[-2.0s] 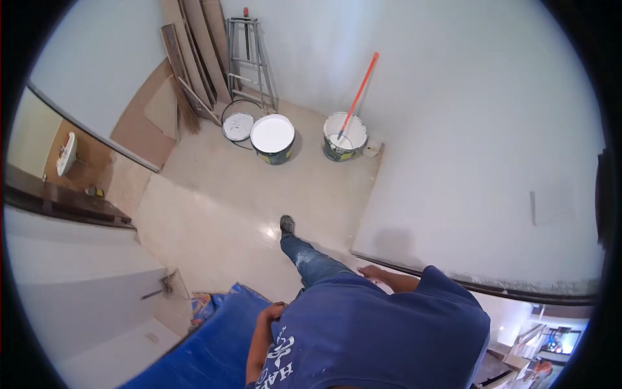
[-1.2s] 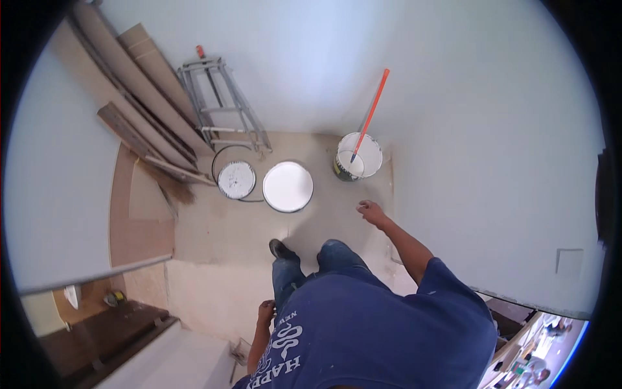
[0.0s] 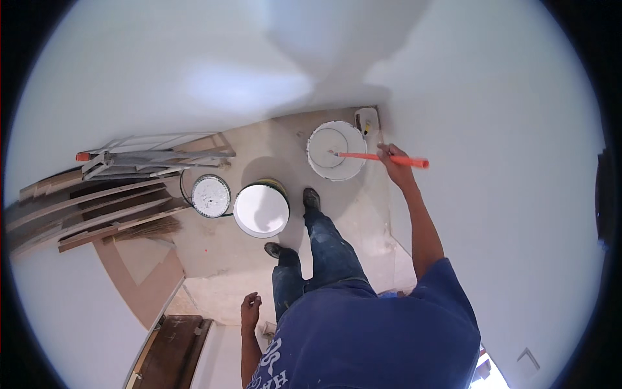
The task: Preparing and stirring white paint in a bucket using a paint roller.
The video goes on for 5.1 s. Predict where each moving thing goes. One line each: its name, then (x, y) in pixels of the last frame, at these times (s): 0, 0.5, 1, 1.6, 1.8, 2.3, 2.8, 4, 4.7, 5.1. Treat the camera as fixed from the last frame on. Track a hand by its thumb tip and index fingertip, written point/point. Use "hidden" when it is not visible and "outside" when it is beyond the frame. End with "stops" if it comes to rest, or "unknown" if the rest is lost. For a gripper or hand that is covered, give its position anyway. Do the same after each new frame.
paint roller with orange pole: (374, 158) (391, 184) (384, 195) stops
green and yellow Boysen paint bucket: (261, 208) (261, 208) (261, 208) (262, 209) (258, 210) (240, 213) (240, 220) (308, 206) (318, 188) (319, 189)
left hand: (260, 297)/(257, 294) (257, 277)/(254, 272) (261, 279)/(245, 269) (243, 281)/(230, 270) (244, 280)/(230, 269) (246, 275)/(232, 266) (240, 264)/(228, 257) (269, 225)/(279, 221) (280, 208)/(290, 207) (283, 208)/(292, 205)
right hand: (380, 153)/(380, 153) (416, 200)/(416, 197) (314, 223)/(311, 227) (298, 233)/(286, 233) (294, 234)/(289, 236) (249, 231)/(255, 238) (255, 234)/(260, 234) (307, 236)/(309, 234) (323, 211)/(324, 208) (326, 208)/(326, 205)

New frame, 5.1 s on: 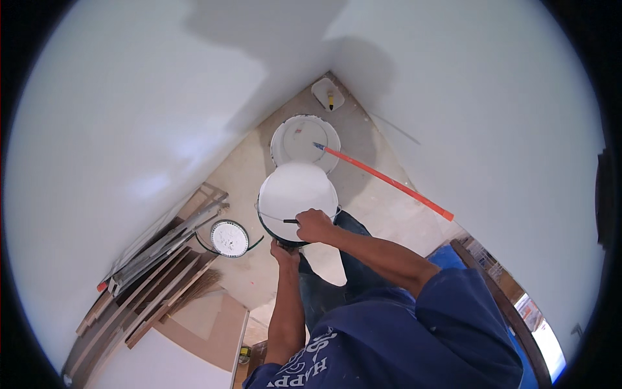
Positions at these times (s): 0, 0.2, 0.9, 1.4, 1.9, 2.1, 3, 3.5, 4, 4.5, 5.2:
left hand: (274, 238)/(283, 229) (274, 237)/(283, 229) (273, 235)/(282, 226) (273, 233)/(283, 225) (286, 233)/(290, 230) (286, 232)/(290, 230) (287, 223)/(288, 222) (283, 222)/(285, 222) (283, 218)/(285, 219) stops
right hand: (303, 231)/(304, 225) (304, 230)/(304, 225) (289, 214)/(300, 217) (291, 204)/(301, 207) (292, 206)/(302, 209) (293, 212)/(303, 214) (290, 202)/(301, 207) (290, 202)/(300, 206) (291, 195)/(301, 201) stops

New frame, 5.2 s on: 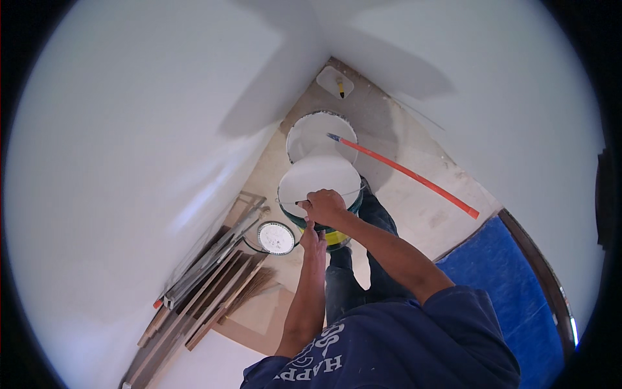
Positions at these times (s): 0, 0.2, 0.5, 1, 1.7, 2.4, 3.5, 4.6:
green and yellow Boysen paint bucket: (321, 199) (321, 200) (321, 199) (323, 204) (325, 209) (320, 214) (313, 220) (288, 217)
left hand: (310, 218)/(311, 219) (307, 219)/(311, 220) (306, 217)/(311, 217) (313, 238)/(316, 234) (300, 251)/(314, 241) (299, 259)/(311, 249) (323, 273)/(310, 268) (324, 270)/(309, 261)
right hand: (301, 203)/(314, 204) (302, 203)/(315, 204) (302, 201)/(315, 201) (303, 220)/(316, 221) (308, 243)/(321, 242) (303, 264)/(312, 259) (300, 266)/(304, 260) (281, 265)/(279, 253)

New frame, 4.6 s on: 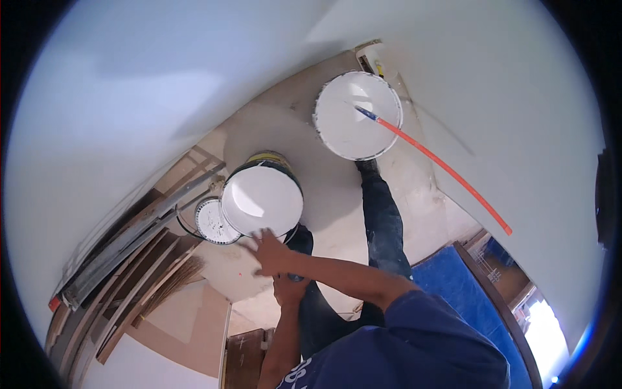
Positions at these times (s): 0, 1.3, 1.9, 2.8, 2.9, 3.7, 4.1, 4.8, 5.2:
small yellow-handled paintbrush: (379, 70) (390, 74) (399, 88) (278, 143) (273, 145) (258, 158) (289, 170) (313, 212) (314, 228)
left hand: (310, 278)/(285, 264) (429, 205)/(417, 195) (428, 207)/(416, 200) (375, 258)/(364, 248) (360, 268)/(350, 259) (340, 293)/(318, 296) (339, 293)/(317, 296) stops
right hand: (256, 267)/(252, 248) (395, 83)/(396, 79) (404, 96)/(407, 94) (299, 137)/(297, 135) (286, 140)/(284, 138) (266, 150)/(265, 149) (302, 164)/(299, 163) (326, 216)/(323, 212) (327, 231)/(324, 229)

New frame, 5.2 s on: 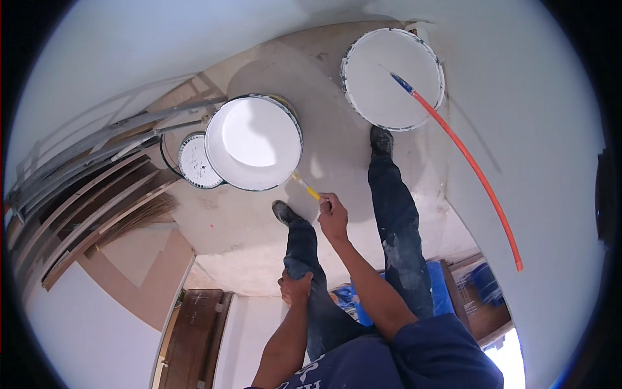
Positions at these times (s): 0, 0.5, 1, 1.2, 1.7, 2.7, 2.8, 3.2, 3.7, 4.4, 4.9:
paint roller with orange pole: (458, 144) (458, 144) (458, 144) (458, 144) (458, 144) (458, 144) (458, 144) (458, 144) (458, 144) (462, 175) (526, 277)
small yellow-handled paintbrush: (310, 191) (308, 157) (320, 141) (285, 93) (307, 118) (347, 144) (398, 109) (440, 58) (433, 56) stops
left hand: (310, 277)/(285, 271) (311, 278)/(287, 272) (310, 277)/(287, 272) (312, 276)/(289, 271) (313, 275)/(288, 269) (312, 271)/(288, 264) (312, 269)/(289, 262) (320, 264)/(294, 258) (334, 260)/(307, 251) (319, 279)/(312, 266) (277, 301)/(270, 288)
right hand: (324, 200)/(321, 196) (330, 177)/(321, 166) (339, 155)/(336, 147) (302, 91)/(303, 89) (322, 115)/(320, 115) (367, 161)/(365, 149) (417, 131)/(417, 123) (446, 63)/(450, 62) (448, 109)/(450, 111) (471, 228)/(476, 219) (534, 272)/(539, 262)

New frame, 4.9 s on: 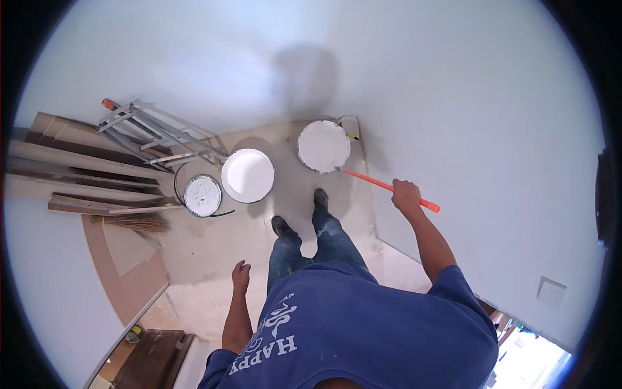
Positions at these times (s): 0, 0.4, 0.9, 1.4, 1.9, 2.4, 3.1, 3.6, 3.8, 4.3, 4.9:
paint roller with orange pole: (377, 183) (357, 182) (368, 166) (385, 159) (360, 176) (359, 167) (362, 165) (368, 161) (367, 150) (370, 160) (375, 150)
left hand: (249, 265)/(245, 260) (253, 284)/(248, 280) (263, 268)/(257, 265) (276, 269)/(269, 266) (289, 285)/(283, 282) (281, 272)/(274, 269) (281, 266)/(274, 262) (302, 290)/(296, 288) (301, 288)/(295, 286) (289, 278)/(282, 275) (278, 273)/(271, 270)
right hand: (398, 194)/(398, 189) (371, 192)/(374, 188) (384, 179)/(384, 175) (399, 160)/(397, 156) (375, 187)/(378, 192) (383, 187)/(390, 190) (383, 173)/(382, 171) (381, 159)/(380, 155) (383, 149)/(384, 146) (382, 157)/(382, 155) (387, 149)/(386, 147)

